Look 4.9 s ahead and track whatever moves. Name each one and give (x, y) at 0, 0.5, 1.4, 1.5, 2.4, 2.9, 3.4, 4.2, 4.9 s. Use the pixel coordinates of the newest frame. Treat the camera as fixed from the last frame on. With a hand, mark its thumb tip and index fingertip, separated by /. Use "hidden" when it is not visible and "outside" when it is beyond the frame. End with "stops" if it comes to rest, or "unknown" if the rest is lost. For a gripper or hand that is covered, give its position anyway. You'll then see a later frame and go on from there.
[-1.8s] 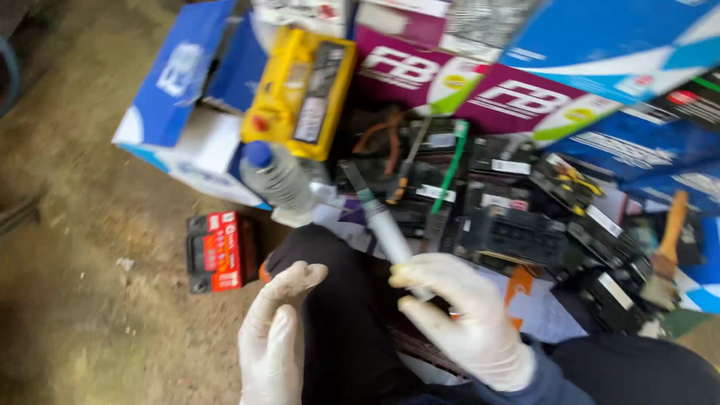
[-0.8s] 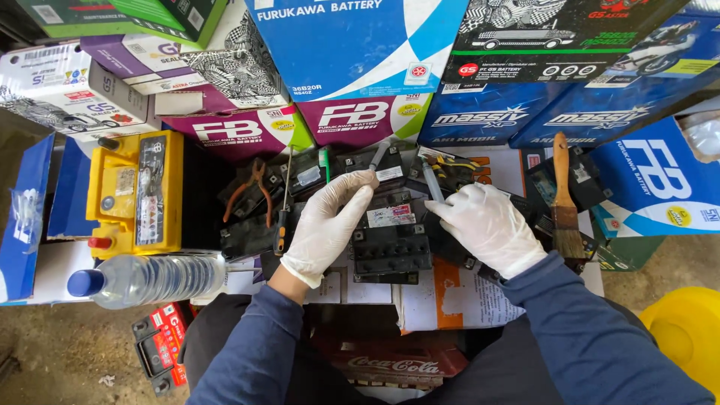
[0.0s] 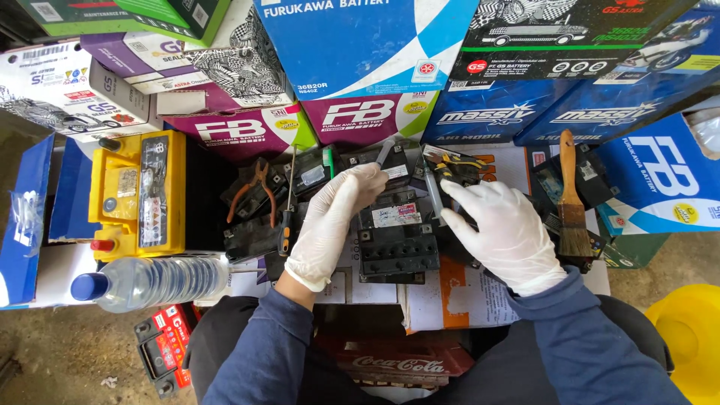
white latex glove: (328, 228) (331, 226) (352, 242) (349, 239) (358, 244) (362, 250) (375, 258) (374, 243) (334, 216)
left hand: (359, 178)/(379, 166) (300, 174)/(368, 155) (329, 194)/(404, 166) (327, 191)/(403, 164) (341, 198)/(415, 174) (357, 210)/(433, 194) (396, 224)/(443, 184) (420, 211)/(389, 151) (331, 153)/(321, 147)
right hand: (445, 214)/(446, 189) (393, 198)/(385, 186) (428, 188)/(414, 180) (426, 190)/(405, 179) (459, 166)/(448, 162) (427, 191)/(409, 179) (450, 172)/(437, 163) (424, 194)/(408, 185) (355, 289)/(365, 243)

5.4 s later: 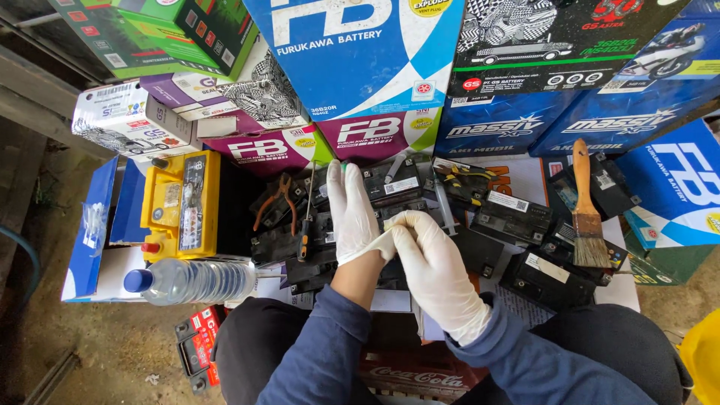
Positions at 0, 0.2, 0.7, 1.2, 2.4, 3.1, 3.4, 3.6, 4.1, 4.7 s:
white latex glove: (354, 219) (365, 221) (364, 216) (390, 227) (378, 221) (392, 239) (395, 233) (389, 234) (406, 241) (407, 246)
left hand: (352, 169)/(337, 163) (364, 172)/(343, 169) (367, 175)/(368, 168) (404, 204)/(398, 188) (356, 190)/(392, 161) (381, 215)/(418, 174) (372, 205)/(416, 170) (367, 203)/(413, 169) (389, 208)/(436, 178) (395, 205)/(455, 187)
right hand: (400, 228)/(390, 230) (399, 217)/(391, 219) (391, 241)/(374, 221) (420, 208)/(410, 200) (424, 207)/(404, 203) (475, 174)/(458, 180) (468, 175)/(441, 176) (436, 200)/(432, 163) (452, 181)/(438, 172) (442, 191)/(418, 180)

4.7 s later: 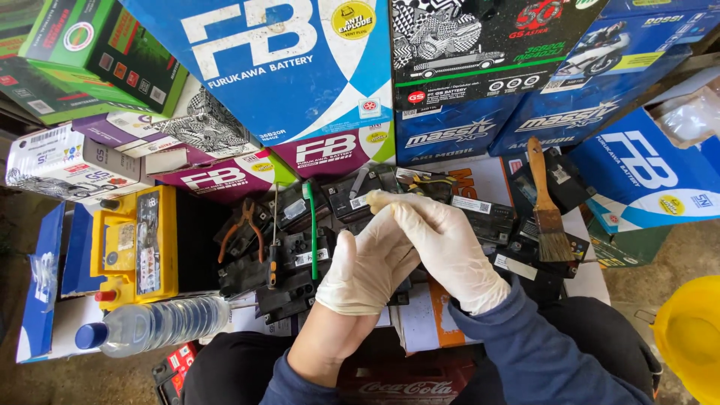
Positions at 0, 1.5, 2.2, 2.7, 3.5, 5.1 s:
white latex glove: (366, 268) (368, 236) (408, 252) (397, 242) (371, 235) (380, 252)
left hand: (344, 231)/(408, 202) (408, 209)/(359, 173) (409, 271)/(455, 225) (416, 248)/(433, 182) (358, 214)/(398, 174) (372, 241)/(406, 194)
right hand: (396, 207)/(372, 197) (404, 199)/(396, 195) (477, 149)/(457, 151) (441, 171)/(427, 189) (430, 189)/(418, 163) (428, 186)/(406, 200)

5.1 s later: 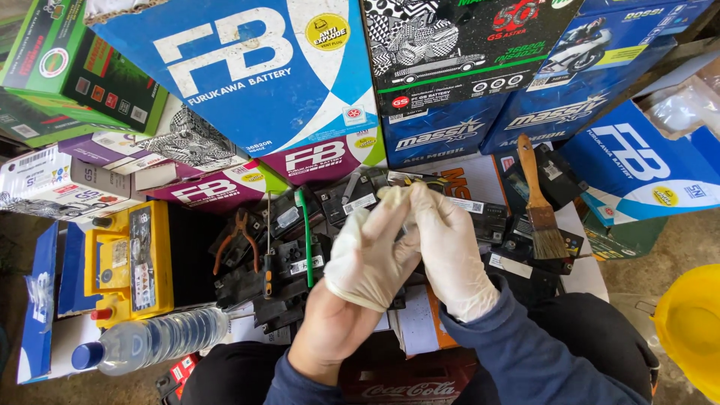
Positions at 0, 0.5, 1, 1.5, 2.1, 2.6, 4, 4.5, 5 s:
white latex glove: (371, 256) (405, 292) (459, 202) (438, 200) (372, 211) (376, 219) (286, 212) (332, 209) (359, 233)
left hand: (359, 247)/(393, 198) (390, 253)/(433, 223) (430, 332)/(426, 272) (284, 238)/(362, 204) (348, 244)/(353, 182) (353, 243)/(357, 172) (288, 220)/(282, 188) (330, 219)/(326, 183) (350, 234)/(360, 205)
right hand: (418, 187)/(397, 202) (475, 158)/(449, 176) (524, 133)/(494, 153) (472, 139)/(452, 174) (401, 134)/(419, 160) (417, 131)/(432, 163) (381, 183)/(370, 169) (404, 183)/(396, 164) (404, 184)/(398, 163)

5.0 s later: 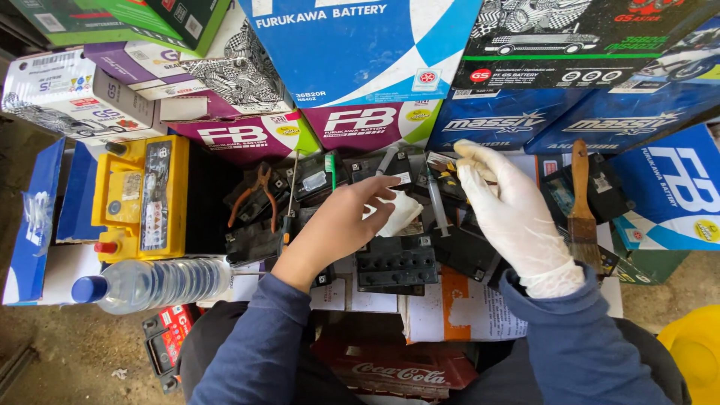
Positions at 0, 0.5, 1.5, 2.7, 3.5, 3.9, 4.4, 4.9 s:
left hand: (389, 211)/(402, 183) (490, 288)/(497, 268) (487, 210)/(485, 206) (473, 185)/(476, 193) (491, 224)/(486, 212) (476, 201)/(478, 192) (456, 181)/(468, 187) (442, 156)/(451, 159)
right hand: (463, 168)/(457, 146) (562, 145)/(509, 124) (516, 147)/(525, 133) (513, 201)/(482, 161) (586, 176)/(541, 139) (626, 172)/(561, 132) (597, 166)/(542, 133) (555, 195)/(521, 145)

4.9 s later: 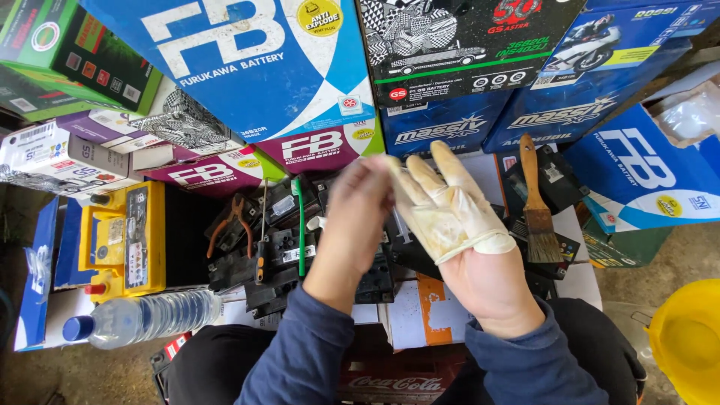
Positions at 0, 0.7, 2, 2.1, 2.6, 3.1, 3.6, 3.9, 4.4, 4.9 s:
left hand: (381, 167)/(388, 169) (399, 182)/(411, 177) (405, 171)/(413, 156) (409, 176)/(418, 167) (372, 139)/(385, 142) (402, 170)/(413, 168) (387, 167)/(392, 155) (427, 203)/(430, 196) (414, 179)/(424, 186) (442, 191)/(444, 184)
right hand: (460, 192)/(438, 148) (474, 187)/(457, 136) (444, 209)/(436, 153) (443, 208)/(433, 154) (427, 220)/(414, 168) (420, 221)/(409, 184) (431, 211)/(427, 167) (431, 204)/(442, 159) (423, 205)/(434, 162) (450, 188)/(446, 149)

